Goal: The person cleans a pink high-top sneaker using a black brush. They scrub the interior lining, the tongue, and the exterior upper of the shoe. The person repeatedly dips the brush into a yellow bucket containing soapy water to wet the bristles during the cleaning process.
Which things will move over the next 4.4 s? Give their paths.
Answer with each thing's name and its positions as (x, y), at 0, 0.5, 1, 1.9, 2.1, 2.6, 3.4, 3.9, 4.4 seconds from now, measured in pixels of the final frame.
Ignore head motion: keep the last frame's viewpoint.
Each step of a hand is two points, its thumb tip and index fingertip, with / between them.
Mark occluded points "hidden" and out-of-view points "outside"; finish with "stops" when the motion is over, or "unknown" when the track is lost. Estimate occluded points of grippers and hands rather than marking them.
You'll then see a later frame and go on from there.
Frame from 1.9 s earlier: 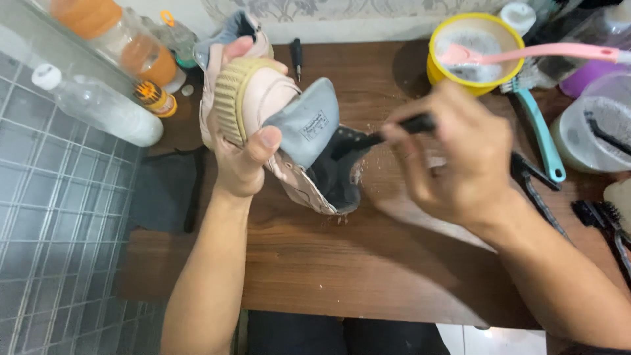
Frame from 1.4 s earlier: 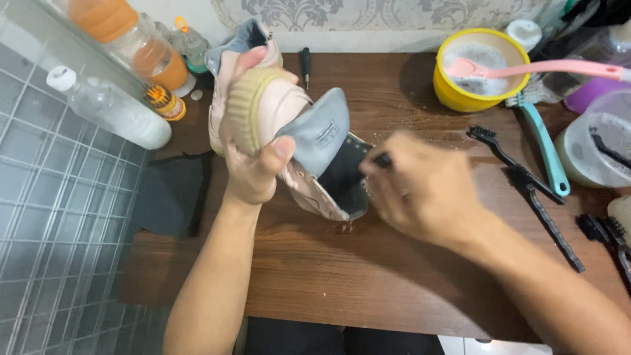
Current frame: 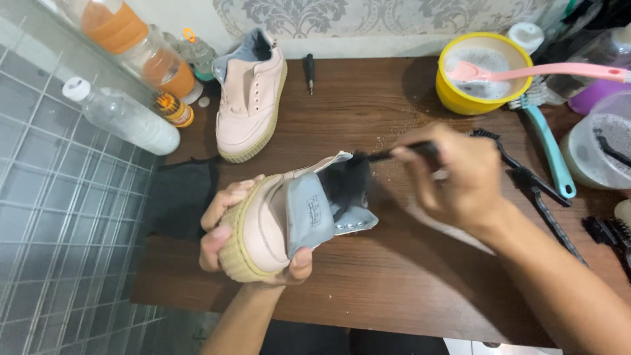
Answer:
pink sneaker with gray lining: (294, 215) (317, 240) (338, 247) (328, 248) (326, 245) (320, 229) (316, 233) (324, 237) (334, 250)
black cleaning brush: (389, 155) (402, 143) (403, 147) (386, 163) (392, 164) (382, 190) (390, 176) (397, 149) (402, 146)
left hand: (304, 255)/(225, 230) (335, 280)/(255, 288) (360, 286)/(289, 307) (347, 288)/(275, 310) (343, 286)/(271, 303) (331, 274)/(261, 266) (326, 274)/(256, 271) (341, 277)/(268, 289) (357, 284)/(289, 308)
right hand: (389, 159)/(395, 156) (410, 137)/(411, 139) (406, 145)/(410, 147) (397, 152)/(398, 153) (399, 162)/(398, 162) (387, 186)/(380, 183) (388, 183)/(389, 177) (398, 149)/(403, 149) (413, 136)/(415, 139)

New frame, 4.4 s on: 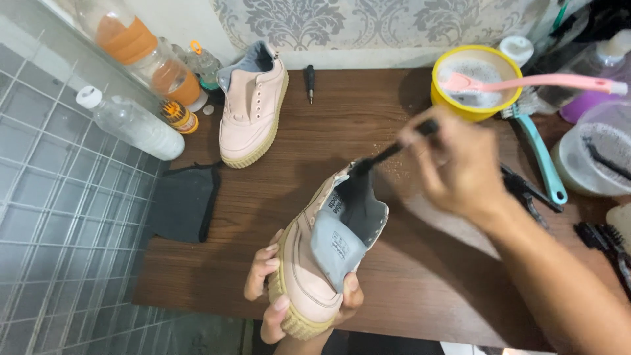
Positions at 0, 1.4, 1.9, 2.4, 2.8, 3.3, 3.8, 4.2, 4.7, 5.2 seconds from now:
pink sneaker with gray lining: (325, 247) (326, 233) (355, 228) (358, 232) (356, 231) (357, 223) (340, 195) (328, 172) (322, 170) (320, 169)
black cleaning brush: (392, 149) (546, 101) (515, 107) (516, 114) (515, 116) (507, 110) (511, 107) (411, 160) (356, 138) (350, 150)
left hand: (348, 280)/(282, 301) (343, 293)/(290, 284) (375, 315)/(323, 260) (398, 295)/(343, 261) (383, 304)/(355, 266) (340, 237)/(311, 195) (326, 180)/(323, 165) (326, 158)/(325, 144) (318, 155)/(327, 113) (310, 153)/(328, 112)
right hand: (402, 140)/(404, 142) (579, 105)/(577, 101) (533, 115)/(537, 108) (527, 116)/(524, 110) (536, 120)/(534, 110) (522, 121)/(522, 107) (518, 120)/(530, 115) (426, 172)/(426, 166) (382, 168)/(364, 147) (370, 178)/(356, 158)

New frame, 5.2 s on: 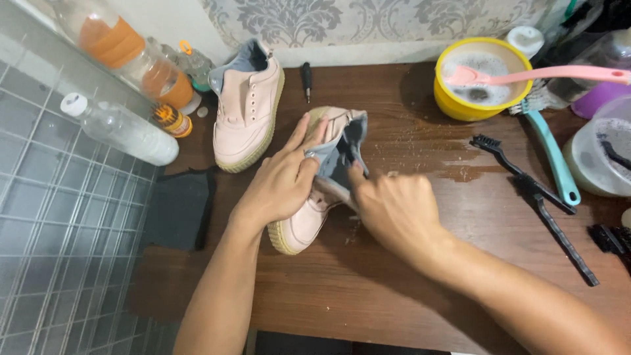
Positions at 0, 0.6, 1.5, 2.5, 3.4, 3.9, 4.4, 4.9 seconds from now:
pink sneaker with gray lining: (319, 180) (321, 181) (333, 185) (334, 183) (333, 187) (328, 189) (328, 182) (335, 183)
black cleaning brush: (351, 160) (348, 167) (355, 166) (353, 174) (353, 171) (353, 156) (362, 176) (364, 167)
left hand: (309, 166)/(327, 121) (313, 161)/(323, 117) (327, 175)/(330, 120) (326, 176)/(331, 120) (328, 179)/(328, 122) (323, 175)/(327, 120) (324, 177)/(329, 122) (347, 191)/(333, 121)
right hand: (372, 189)/(357, 167) (367, 199)/(356, 176) (376, 196)/(363, 174) (380, 202)/(366, 182) (372, 199)/(362, 180) (378, 182)/(366, 160) (384, 200)/(384, 188) (391, 172)/(381, 163)

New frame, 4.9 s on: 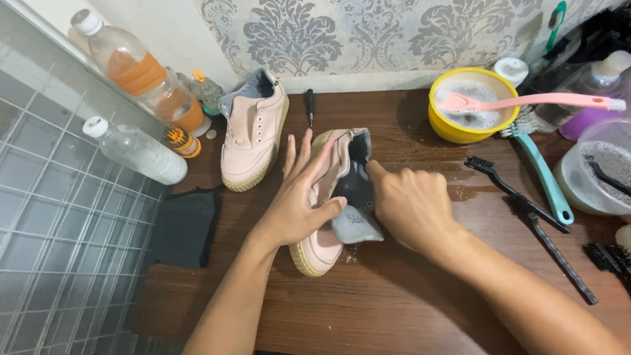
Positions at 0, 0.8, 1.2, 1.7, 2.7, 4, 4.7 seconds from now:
black cleaning brush: (361, 186) (364, 173) (351, 197) (363, 172) (359, 173) (354, 203) (349, 199)
left hand: (345, 208)/(331, 142) (346, 214)/(354, 166) (348, 221)/(356, 160) (345, 220)/(352, 158) stops
right hand: (386, 190)/(377, 182) (385, 207)/(377, 196) (378, 219)/(371, 203) (380, 207)/(371, 189) (380, 209)/(368, 186) (378, 227)/(372, 221) (371, 224)/(366, 216)

